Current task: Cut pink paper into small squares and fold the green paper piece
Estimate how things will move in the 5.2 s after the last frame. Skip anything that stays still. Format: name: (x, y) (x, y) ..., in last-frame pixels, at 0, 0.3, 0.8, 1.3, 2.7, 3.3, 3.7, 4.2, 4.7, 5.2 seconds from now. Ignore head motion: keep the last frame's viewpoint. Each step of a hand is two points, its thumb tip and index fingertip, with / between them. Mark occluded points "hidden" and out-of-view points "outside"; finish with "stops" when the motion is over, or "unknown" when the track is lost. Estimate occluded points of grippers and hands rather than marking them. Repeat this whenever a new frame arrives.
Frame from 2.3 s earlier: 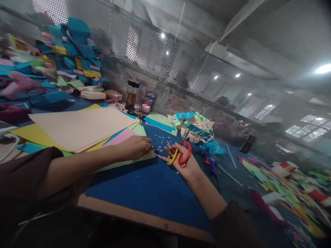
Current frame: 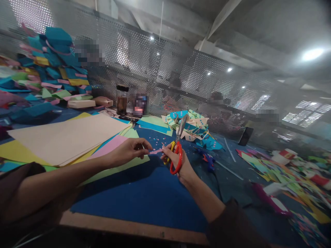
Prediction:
scissors with red and yellow handles: (178, 143) (177, 143) (170, 146) (174, 144) (168, 163) stops
narrow pink paper strip: (156, 152) (156, 152) (155, 155) (153, 150) (149, 145) stops
left hand: (151, 152)/(151, 151) (151, 151)/(151, 152) (154, 157)/(153, 159) (154, 151)/(151, 154) (150, 146)/(151, 148) (150, 147)/(151, 149) (150, 147)/(151, 151) stops
right hand: (162, 147)/(165, 150) (161, 148)/(166, 149) (154, 153)/(160, 152) (162, 146)/(164, 152) (165, 169)/(172, 169) (165, 168)/(172, 169) (166, 168)/(172, 169) stops

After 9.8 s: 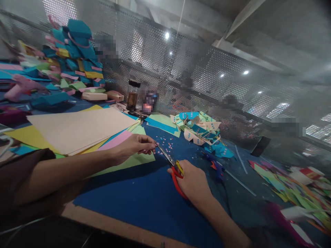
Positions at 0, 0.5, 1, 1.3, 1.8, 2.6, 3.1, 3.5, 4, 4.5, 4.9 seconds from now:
scissors with red and yellow handles: (174, 165) (175, 165) (174, 164) (173, 164) (173, 165) (173, 165) (175, 164) (178, 160) (179, 159) (175, 163) (173, 164)
right hand: (171, 170)/(178, 172) (173, 168)/(179, 171) (170, 168)/(178, 167) (168, 169)/(177, 169) (169, 170)/(177, 172) (171, 169)/(178, 171) (172, 168)/(179, 170) (173, 163)/(180, 165) (176, 162)/(180, 163) (170, 167)/(177, 163) (168, 169)/(177, 167)

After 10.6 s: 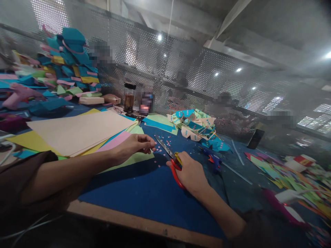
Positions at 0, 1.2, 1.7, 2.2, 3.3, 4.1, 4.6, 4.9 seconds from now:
scissors with red and yellow handles: (173, 158) (175, 153) (177, 152) (174, 157) (173, 159) stops
narrow pink paper strip: (155, 144) (163, 163) (165, 162) (157, 140) (155, 138) (155, 141) stops
left hand: (157, 145)/(154, 147) (166, 164)/(163, 165) (166, 163)/(164, 162) (157, 143)/(156, 144) (156, 141)/(156, 140) (157, 144)/(157, 145) stops
right hand: (168, 162)/(176, 162) (164, 164)/(167, 163) (167, 162)/(170, 161) (168, 162)/(177, 162) (167, 164)/(177, 164) stops

